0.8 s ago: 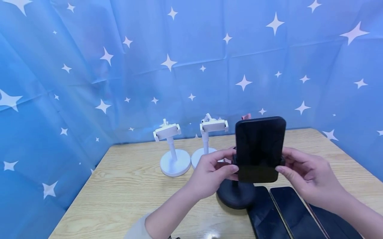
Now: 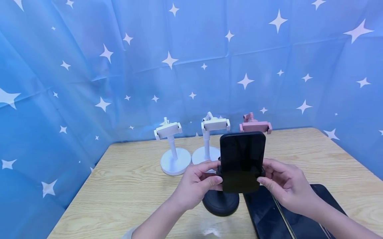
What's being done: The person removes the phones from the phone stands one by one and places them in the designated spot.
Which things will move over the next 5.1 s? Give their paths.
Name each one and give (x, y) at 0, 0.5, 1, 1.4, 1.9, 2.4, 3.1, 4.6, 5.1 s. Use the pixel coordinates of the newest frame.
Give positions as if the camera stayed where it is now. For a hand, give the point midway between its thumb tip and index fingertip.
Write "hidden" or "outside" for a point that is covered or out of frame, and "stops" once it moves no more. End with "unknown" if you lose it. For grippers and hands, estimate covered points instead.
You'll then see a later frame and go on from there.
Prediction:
black smartphone: (242, 163) (243, 164) (237, 163) (231, 158) (233, 159) (233, 158) (234, 159) (245, 160) (269, 165)
black phone stand: (222, 190) (221, 190) (221, 190) (220, 189) (219, 189) (220, 189) (219, 190) (221, 181) (224, 183)
left hand: (229, 171) (228, 171) (237, 165) (236, 174) (236, 177) (237, 176) (233, 180) (242, 171) (244, 165)
right hand: (259, 170) (263, 163) (225, 151) (227, 145) (230, 145) (228, 145) (228, 147) (239, 145) unknown

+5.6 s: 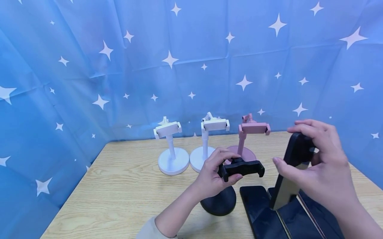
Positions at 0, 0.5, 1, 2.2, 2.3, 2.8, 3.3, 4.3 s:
black smartphone: (292, 169) (323, 180) (363, 213) (368, 223) (369, 223) (363, 223) (361, 222) hidden
black phone stand: (224, 183) (225, 183) (229, 173) (295, 152) (296, 152) (299, 146) (292, 151) (291, 150)
left hand: (245, 168) (247, 168) (252, 154) (330, 130) (331, 129) (332, 124) (324, 131) (323, 131)
right hand: (289, 147) (315, 154) (338, 177) (340, 196) (340, 196) (338, 197) (336, 196) unknown

